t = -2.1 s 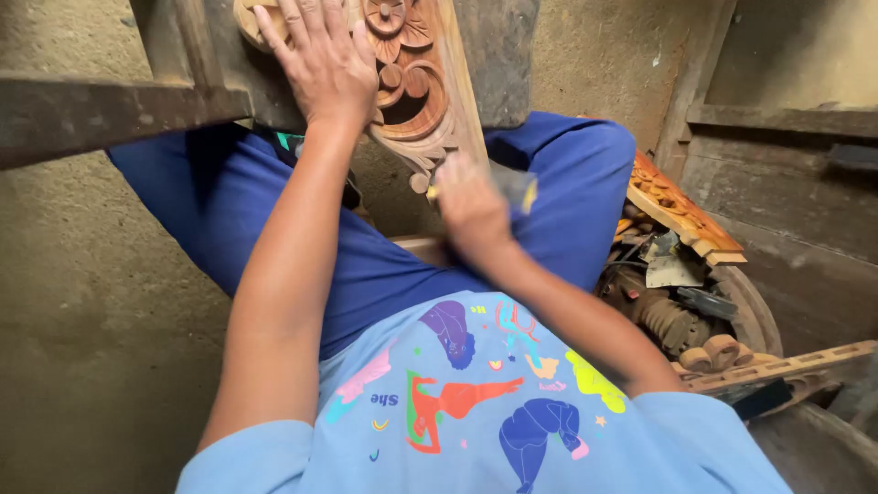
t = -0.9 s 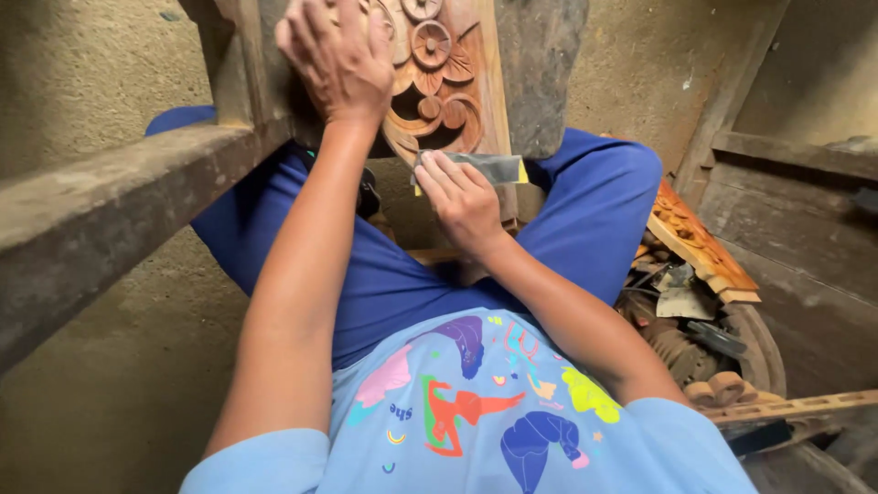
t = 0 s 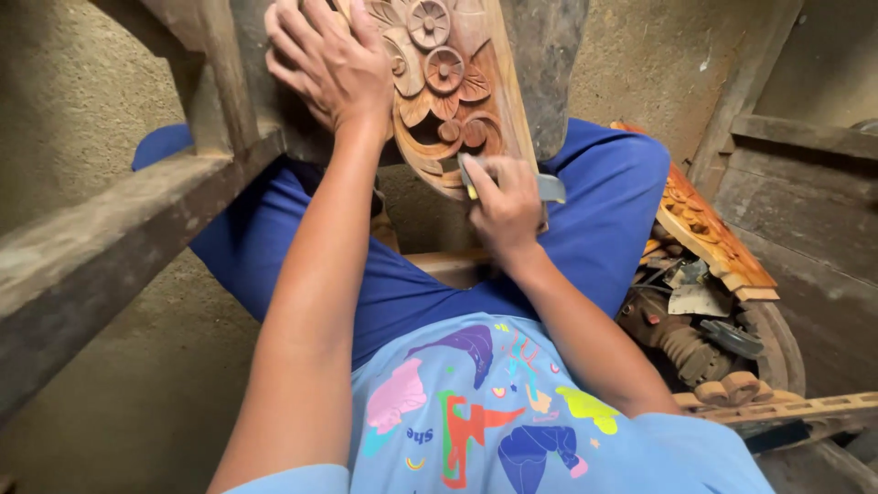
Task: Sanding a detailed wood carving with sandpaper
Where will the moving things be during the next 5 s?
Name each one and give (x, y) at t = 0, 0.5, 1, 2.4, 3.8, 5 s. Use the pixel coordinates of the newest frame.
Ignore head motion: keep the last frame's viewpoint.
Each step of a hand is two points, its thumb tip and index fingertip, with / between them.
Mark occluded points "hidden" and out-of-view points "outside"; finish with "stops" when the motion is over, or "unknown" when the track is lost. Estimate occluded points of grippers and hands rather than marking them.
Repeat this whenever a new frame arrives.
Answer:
folded gray sandpaper: (527, 184) (521, 197) (499, 202) (535, 208) (514, 205) (540, 188)
left hand: (356, 6)/(314, 1) (354, 20)/(312, 14) (360, 21)/(342, 50) (358, 45)/(304, 28) (370, 47)/(311, 35) (362, 14)/(304, 8)
right hand: (475, 180)/(465, 153) (482, 190)/(469, 168) (454, 205)/(443, 174) (502, 198)/(486, 166) (466, 207)/(448, 181) (473, 203)/(465, 166)

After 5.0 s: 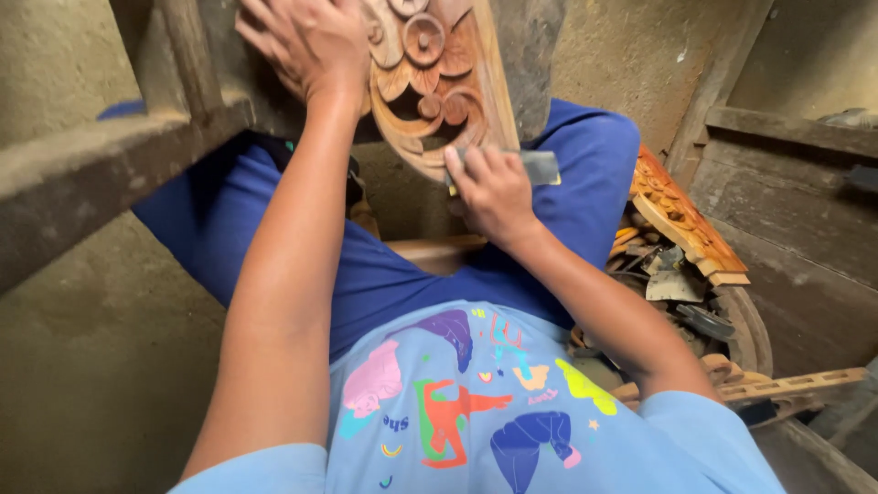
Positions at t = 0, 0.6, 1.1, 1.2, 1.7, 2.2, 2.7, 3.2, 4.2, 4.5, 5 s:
folded gray sandpaper: (521, 169) (478, 119) (461, 141) (462, 140) (453, 151) (453, 158) (459, 149) (461, 164) (482, 142) (486, 145) (487, 162)
right hand: (456, 185)/(448, 146) (456, 115)/(476, 115) (446, 113)/(466, 116) (445, 98)/(469, 107) (435, 105)/(461, 120) (436, 107)/(461, 126) (453, 84)/(473, 96) (455, 104)/(470, 117) (460, 92)/(476, 89) (460, 97)/(480, 97) (472, 111)/(488, 111)

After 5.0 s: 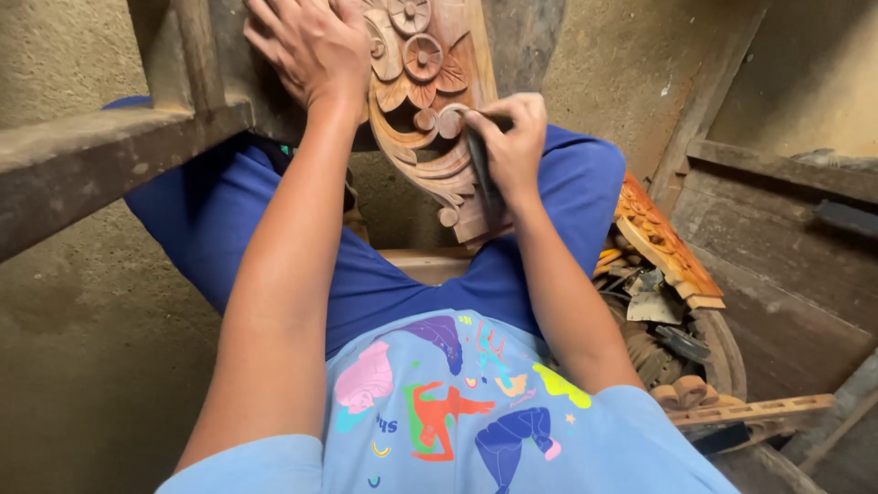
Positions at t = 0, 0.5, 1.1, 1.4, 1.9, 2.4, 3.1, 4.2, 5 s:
folded gray sandpaper: (483, 167) (478, 158) (493, 168) (483, 194) (528, 151) (513, 171) (536, 145) (531, 138) (515, 127)
left hand: outside outside (351, 4)/outside (353, 9)/(317, 29) (345, 7)/outside (340, 20)/outside (336, 31)/(288, 0) outside/(327, 6) (361, 7)/outside
right hand: (471, 117)/(486, 118) (465, 111)/(478, 111) (488, 118)/(496, 115) (479, 143)/(488, 143) (460, 177)/(454, 163) (445, 199)/(436, 167) (473, 166)/(457, 151) (473, 161)/(465, 151) (443, 156)/(447, 150)

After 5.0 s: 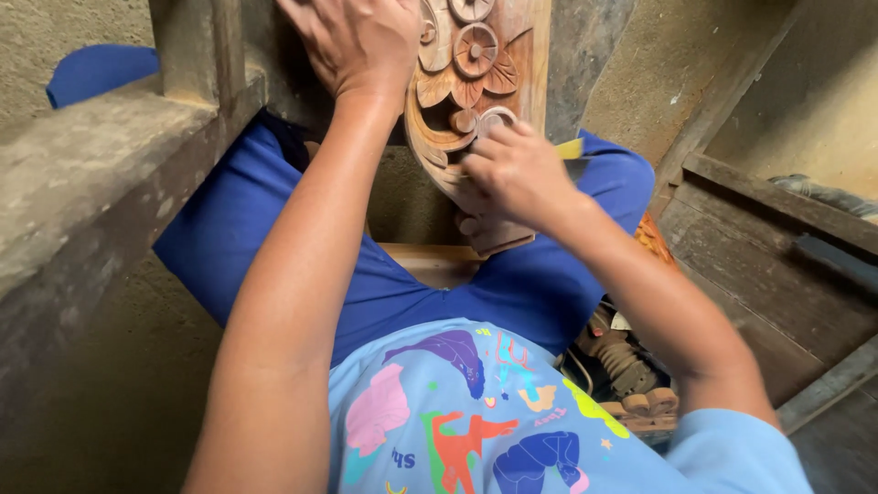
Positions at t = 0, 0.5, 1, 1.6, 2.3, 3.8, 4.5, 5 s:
folded gray sandpaper: (557, 155) (605, 177) (527, 193) (530, 155) (530, 144) (483, 202) (521, 161) (513, 196)
floral carved wooden panel: (469, 86) (465, 88) (463, 77) (463, 93) (457, 87) (452, 86) (453, 92) (453, 84)
right hand: (472, 174)/(477, 169) (519, 171)/(522, 165) (514, 138)/(523, 137) (507, 124)/(509, 117) (508, 126)/(510, 118) (502, 139)/(509, 146) (539, 105)/(543, 103) (515, 154)/(517, 147)

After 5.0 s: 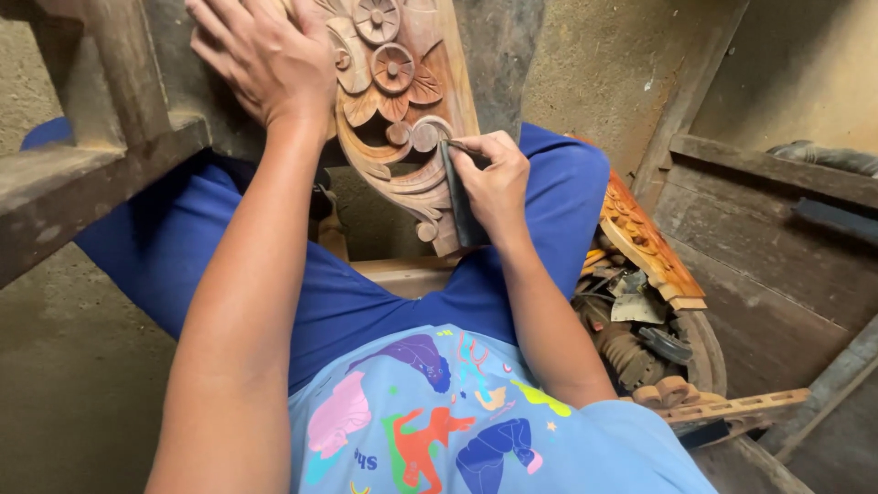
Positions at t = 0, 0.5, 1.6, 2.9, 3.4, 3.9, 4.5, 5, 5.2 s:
folded gray sandpaper: (461, 195) (458, 212) (441, 199) (465, 181) (437, 239) (463, 158) (439, 244) (570, 209) (549, 238)
floral carved wooden panel: (395, 99) (393, 96) (398, 103) (405, 104) (399, 104) (394, 97) (399, 120) (413, 126) (412, 132)
left hand: (299, 6)/outside (295, 8)/outside (312, 18)/(260, 17) (320, 16)/(259, 3) (314, 15)/(289, 28) (311, 16)/(288, 28) (308, 23)/(273, 19) (465, 235)/(460, 183) (468, 221)/(470, 177)
right hand: (455, 155)/(457, 148) (446, 160)/(452, 157) (446, 147)/(449, 148) (464, 119)/(469, 120) (443, 182)/(460, 195) (463, 109)/(472, 110) (451, 160)/(464, 172) (594, 194)/(607, 184) (559, 204)/(568, 209)

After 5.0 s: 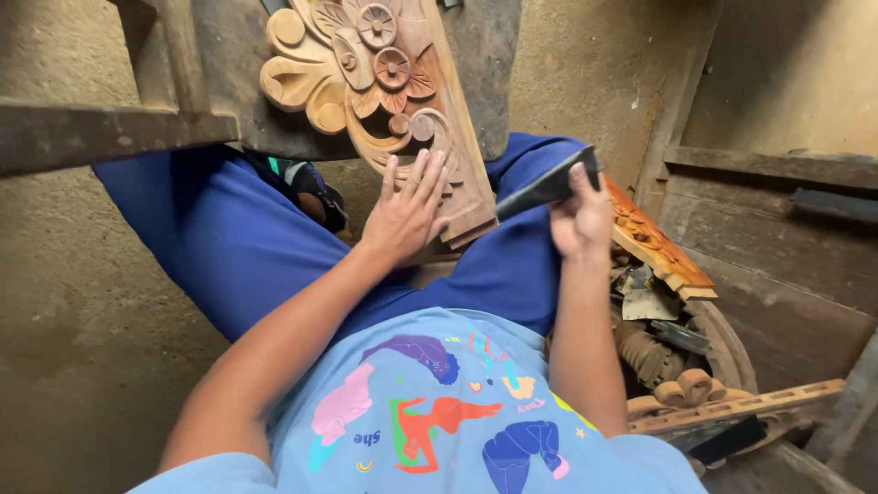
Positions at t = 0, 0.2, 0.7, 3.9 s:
folded gray sandpaper: (549, 184) (532, 210) (504, 239) (396, 129)
left hand: (453, 212)/(445, 163) (456, 201)/(453, 156) (494, 289)/(489, 265) unknown
right hand: (568, 166)/(579, 157) (536, 177)/(546, 180) (497, 208)/(509, 208) (384, 126)/(376, 103)

